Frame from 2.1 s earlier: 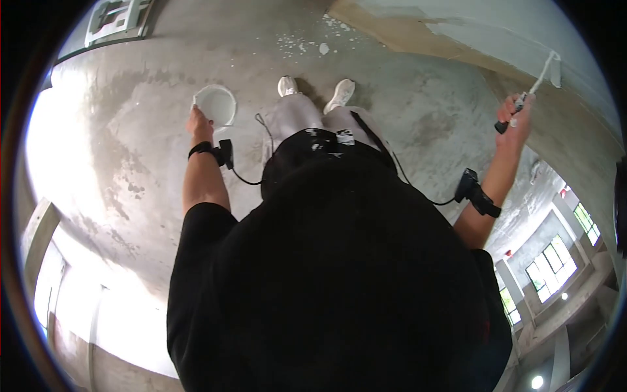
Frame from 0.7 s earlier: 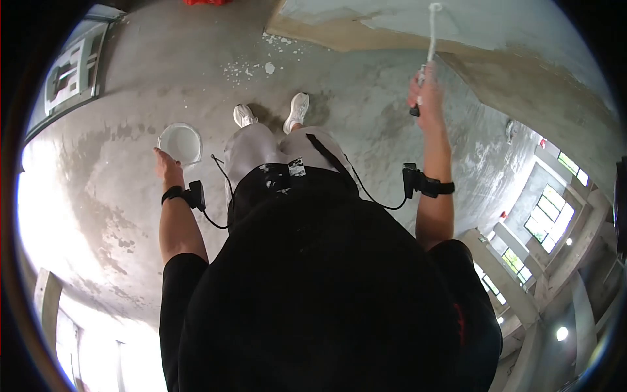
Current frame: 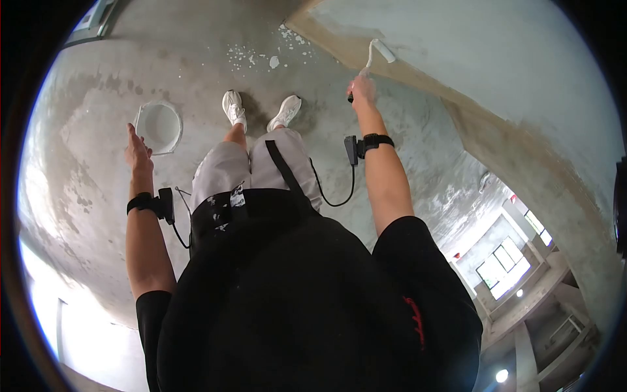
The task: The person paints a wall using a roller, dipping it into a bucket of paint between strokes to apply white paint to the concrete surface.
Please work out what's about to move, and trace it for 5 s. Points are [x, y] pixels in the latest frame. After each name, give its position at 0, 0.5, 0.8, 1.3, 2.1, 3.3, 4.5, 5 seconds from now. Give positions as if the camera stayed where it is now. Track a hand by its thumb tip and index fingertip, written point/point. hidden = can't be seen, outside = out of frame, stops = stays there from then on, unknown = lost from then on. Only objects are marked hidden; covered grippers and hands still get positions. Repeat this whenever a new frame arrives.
white paint roller with black handle: [369, 63] [468, 118] [505, 143] [412, 88] [462, 122] [485, 118] [609, 246] hidden
small white paint bucket: [158, 127] [159, 130] [163, 124] [163, 124] [163, 127] [185, 94] [179, 110] hidden
left hand: [130, 124]/[143, 135] [135, 125]/[145, 136] [139, 120]/[149, 131] [141, 116]/[149, 130] [143, 119]/[149, 128] [170, 65]/[172, 85] [169, 85]/[167, 105] [199, 64]/[190, 87]
right hand: [366, 70]/[355, 82] [460, 134]/[439, 140] [491, 160]/[469, 160] [405, 101]/[391, 112] [452, 139]/[433, 147] [462, 134]/[445, 138] [591, 243]/[580, 232] unknown

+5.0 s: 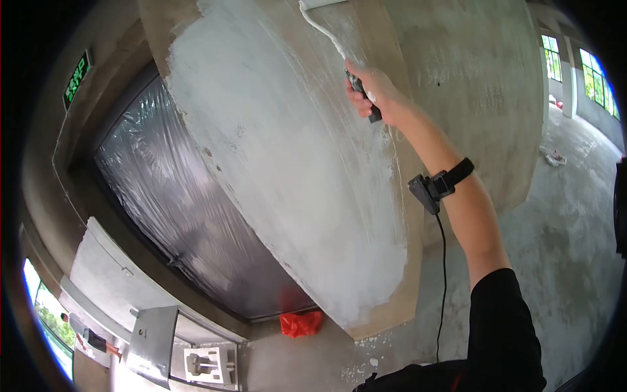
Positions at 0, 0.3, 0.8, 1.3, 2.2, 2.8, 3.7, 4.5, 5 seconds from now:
white paint roller with black handle: [338, 46] [351, 81] [368, 135] [398, 243] [395, 166] [402, 261] [332, 359] [329, 369] [332, 372]
small white paint bucket: hidden hidden hidden outside outside outside [296, 363] [310, 362] [311, 365]

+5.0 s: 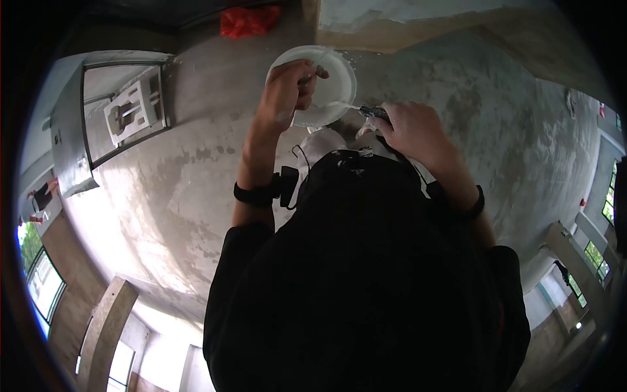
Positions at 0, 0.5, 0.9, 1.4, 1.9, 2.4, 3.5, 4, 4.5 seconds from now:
white paint roller with black handle: [342, 105] [344, 112] [343, 113] [345, 112] [344, 110] [345, 108] [358, 100] [372, 94] [392, 104]
small white paint bucket: [312, 86] [306, 91] [304, 92] [305, 92] [307, 90] [307, 89] [320, 75] [332, 73] [348, 81]
left hand: [306, 66]/[323, 75] [299, 68]/[313, 77] [293, 74]/[307, 81] [297, 72]/[309, 79] [300, 70]/[311, 78] [301, 69]/[311, 76] [318, 56]/[326, 64] [334, 55]/[341, 62] [345, 57]/[352, 66]
right hand: [378, 119]/[390, 118] [385, 129]/[403, 129] [388, 134]/[403, 133] [390, 133]/[399, 133] [391, 129]/[397, 131] [391, 124]/[399, 127] [402, 120]/[405, 122] [409, 125]/[411, 131] [436, 146]/[435, 146]

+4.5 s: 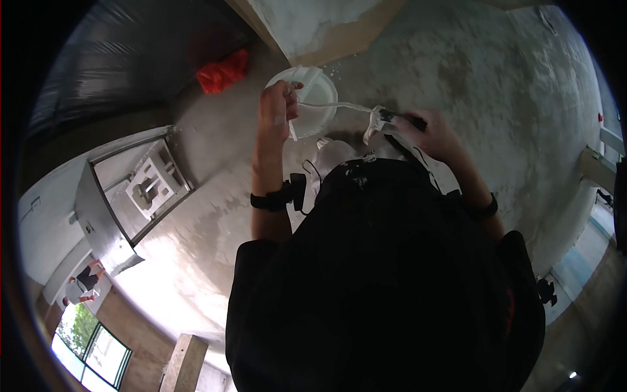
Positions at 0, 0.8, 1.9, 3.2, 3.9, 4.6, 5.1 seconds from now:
white paint roller with black handle: [345, 104] outside hidden outside outside hidden hidden
small white paint bucket: [302, 102] [300, 100] [327, 128] [228, 180] [238, 187] [241, 187] [248, 184]
left hand: [289, 84]/[300, 87] [277, 85]/[285, 88] [298, 125]/[303, 124] [207, 179]/[217, 178] [214, 186]/[221, 186] [216, 185]/[224, 187] [221, 183]/[230, 178]
right hand: [399, 122]/[403, 121] [449, 26]/[449, 25] [408, 4]/[405, 14] [390, 18]/[383, 38] outside/[396, 4] unknown

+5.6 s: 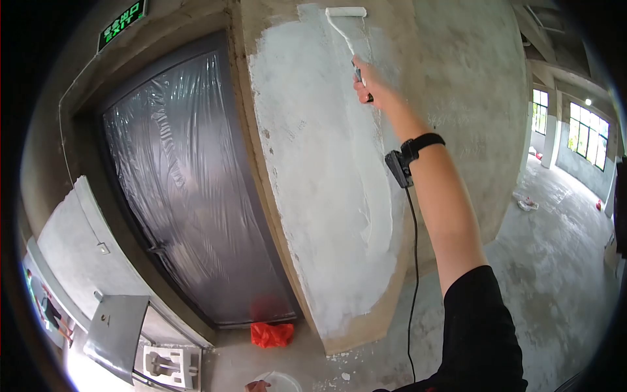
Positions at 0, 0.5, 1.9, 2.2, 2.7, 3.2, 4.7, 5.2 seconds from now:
white paint roller with black handle: [351, 48] [353, 58] [371, 282] [372, 304] [381, 292] [385, 254] [368, 46] [371, 76]
small white paint bucket: [278, 386] [277, 381] [310, 384] [309, 387] [309, 389] [313, 383] [303, 374] [304, 374]
left hand: [262, 382]/[269, 385] [263, 379]/[268, 380] [291, 366]/[297, 378] [291, 370]/[297, 381] [291, 371]/[298, 383] [298, 365]/[303, 377] [285, 367]/[293, 371] [289, 355]/[295, 366]
right hand: [355, 57]/[357, 78] [358, 73]/[361, 96] [377, 299]/[381, 315] [378, 313]/[379, 330] [388, 304]/[386, 317] [392, 271]/[394, 290] [372, 57]/[374, 77] [375, 94]/[378, 116]

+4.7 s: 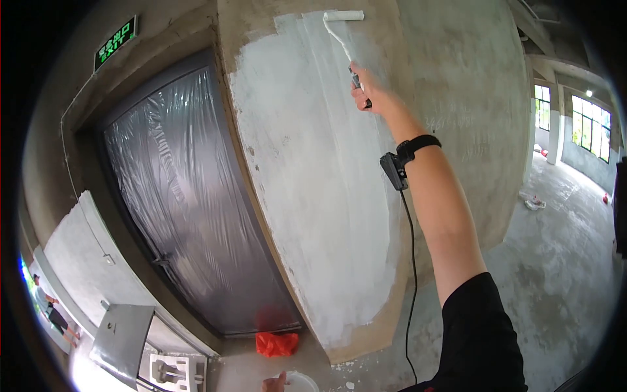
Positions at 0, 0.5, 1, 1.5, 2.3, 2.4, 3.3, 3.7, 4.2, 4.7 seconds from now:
white paint roller with black handle: [347, 53] [352, 84] [364, 161] [373, 253] [377, 313] [377, 315] [390, 204] [383, 122] [374, 58] [380, 108]
small white paint bucket: [297, 385] [298, 385] [309, 385] [308, 384] [311, 387] [311, 388] [308, 388] [307, 389] [297, 382] [301, 382]
left hand: [278, 378]/[287, 382] [283, 366]/[289, 377] [297, 366]/[300, 378] [296, 363]/[300, 375] [294, 369]/[299, 383] [295, 370]/[299, 385] [296, 370]/[301, 384] [294, 369]/[299, 383] [286, 375]/[287, 365] [290, 360]/[294, 373]
right hand: [352, 64]/[355, 85] [358, 102]/[362, 126] [372, 181]/[374, 207] [381, 270]/[382, 291] [382, 323]/[385, 339] [383, 324]/[386, 340] [396, 224]/[396, 245] [389, 138]/[389, 161] [379, 70]/[380, 93] [386, 126]/[388, 150]

